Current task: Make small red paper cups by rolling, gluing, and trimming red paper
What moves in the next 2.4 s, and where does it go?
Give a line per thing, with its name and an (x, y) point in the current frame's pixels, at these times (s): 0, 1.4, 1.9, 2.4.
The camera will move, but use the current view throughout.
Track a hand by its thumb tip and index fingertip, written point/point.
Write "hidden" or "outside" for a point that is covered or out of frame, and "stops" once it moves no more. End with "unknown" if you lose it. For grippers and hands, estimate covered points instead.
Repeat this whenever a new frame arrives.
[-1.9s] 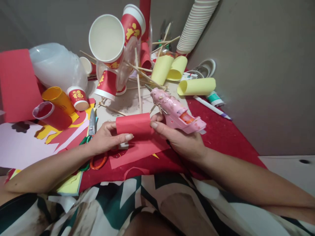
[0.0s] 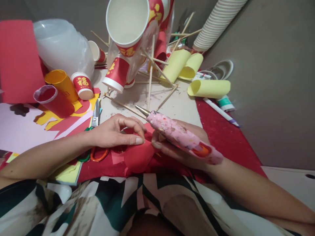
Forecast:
red paper tube: (139, 151) (142, 132) (142, 130) (139, 127)
left hand: (146, 143)/(143, 145) (146, 150)/(151, 115) (148, 150)/(146, 123) (139, 140)/(144, 114)

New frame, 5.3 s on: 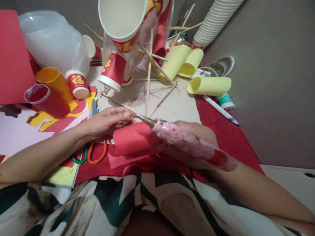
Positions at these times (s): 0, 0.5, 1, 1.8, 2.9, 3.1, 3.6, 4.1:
red paper tube: (135, 139) (129, 160) (129, 115) (123, 110) (127, 116) (129, 120) (129, 125) (129, 125)
pink hot glue gun: (190, 142) (184, 147) (203, 121) (171, 138) (174, 134) (171, 136) (166, 143) (163, 141)
left hand: (135, 115)/(136, 117) (136, 137)/(134, 137) (126, 130)/(128, 128) (122, 121)/(123, 117) (131, 131)/(131, 105) (130, 134)/(133, 106) (130, 136)/(135, 109) (130, 138)/(135, 110)
right hand: (156, 147)/(155, 140) (150, 152)/(152, 147) (166, 130)/(159, 124) (148, 140)/(155, 142) (151, 137)/(160, 139) (149, 140)/(159, 143) (147, 146)/(158, 147) (146, 144)/(160, 148)

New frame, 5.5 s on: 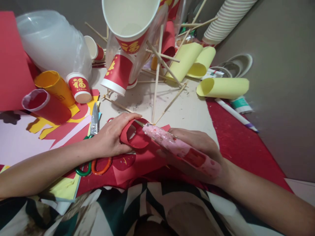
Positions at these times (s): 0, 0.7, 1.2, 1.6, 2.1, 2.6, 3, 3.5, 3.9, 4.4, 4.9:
red paper tube: (135, 134) (135, 133) (135, 132) (135, 131) (135, 130) (134, 128) (134, 127) (132, 126) (131, 124) (130, 121) (129, 120)
pink hot glue gun: (180, 149) (182, 146) (182, 144) (183, 143) (184, 141) (185, 140) (186, 140) (187, 139) (187, 138) (188, 139) (189, 138)
left hand: (136, 148)/(142, 118) (135, 147)/(143, 117) (135, 146)/(140, 117) (137, 146)/(140, 117) (135, 144)/(139, 117) (138, 143)/(139, 116) (139, 142)/(138, 115) (136, 139)/(136, 113) (134, 137)/(134, 111) (134, 135)/(133, 109) (134, 134)/(132, 108)
right hand: (156, 147)/(164, 152) (158, 145)/(164, 150) (157, 145)/(165, 150) (158, 145)/(165, 149) (159, 145)/(163, 147) (159, 145)/(165, 147) (160, 141)/(168, 147) (161, 141)/(169, 149) (160, 141)/(169, 148) (160, 140)/(170, 148) (162, 140)/(163, 143)

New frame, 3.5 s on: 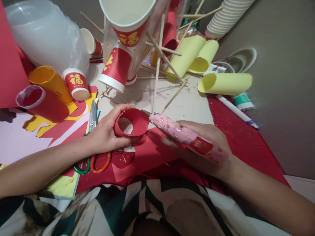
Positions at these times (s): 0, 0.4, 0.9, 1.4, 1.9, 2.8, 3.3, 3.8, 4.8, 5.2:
red paper tube: (131, 123) (130, 122) (129, 119) (127, 117) (126, 115) stops
left hand: (135, 137)/(135, 110) (133, 135)/(133, 108) (133, 133)/(132, 106) (133, 132)/(131, 105) (136, 128)/(130, 103) (133, 127)/(128, 100) stops
right hand: (160, 139)/(169, 147) (159, 139)/(169, 146) (160, 138)/(170, 145) (162, 138)/(163, 140) (161, 138)/(169, 144) (162, 139)/(167, 145) (163, 142)/(168, 145) (165, 144)/(173, 148) (161, 139)/(166, 144) (164, 143)/(170, 148)

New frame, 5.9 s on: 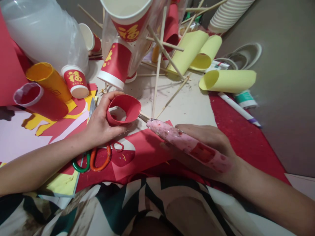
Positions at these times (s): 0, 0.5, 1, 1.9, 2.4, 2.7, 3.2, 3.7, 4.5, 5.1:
red paper tube: (124, 110) (124, 110) (124, 110) (125, 110) (128, 118) (130, 122) (131, 124) (132, 123) stops
pink hot glue gun: (186, 144) (184, 146) (182, 147) (180, 151) (183, 145) (184, 142) (182, 141) (179, 145) (177, 149) (176, 152)
left hand: (131, 123)/(126, 95) (133, 124)/(127, 96) (132, 124)/(127, 96) (130, 125)/(126, 96) (134, 132)/(130, 102) (135, 132)/(133, 104) stops
right hand: (162, 146)/(178, 152) (165, 148)/(177, 156) (165, 150)/(176, 156) (160, 153)/(172, 158) (155, 148)/(163, 152) (154, 143)/(159, 146) (152, 143)/(158, 146) (150, 149)/(153, 148) (151, 150)/(163, 154) (152, 150)/(166, 160)

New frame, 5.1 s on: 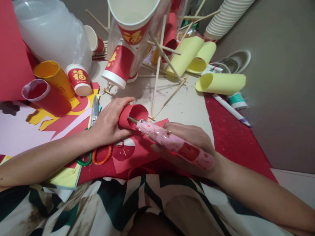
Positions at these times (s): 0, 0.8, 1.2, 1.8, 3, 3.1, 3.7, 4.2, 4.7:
red paper tube: (133, 117) (132, 116) (132, 115) (131, 114) (130, 111) stops
left hand: (135, 129)/(137, 101) (132, 128)/(135, 101) (131, 127)/(134, 100) (132, 127)/(133, 99) (133, 125)/(132, 98) stops
right hand: (151, 142)/(164, 150) (149, 143)/(166, 150) (149, 144)/(165, 150) (151, 143)/(168, 151) (153, 142)/(171, 151) (153, 143)/(170, 151) (152, 142)/(168, 149) (154, 140)/(170, 148) (154, 139)/(170, 148)

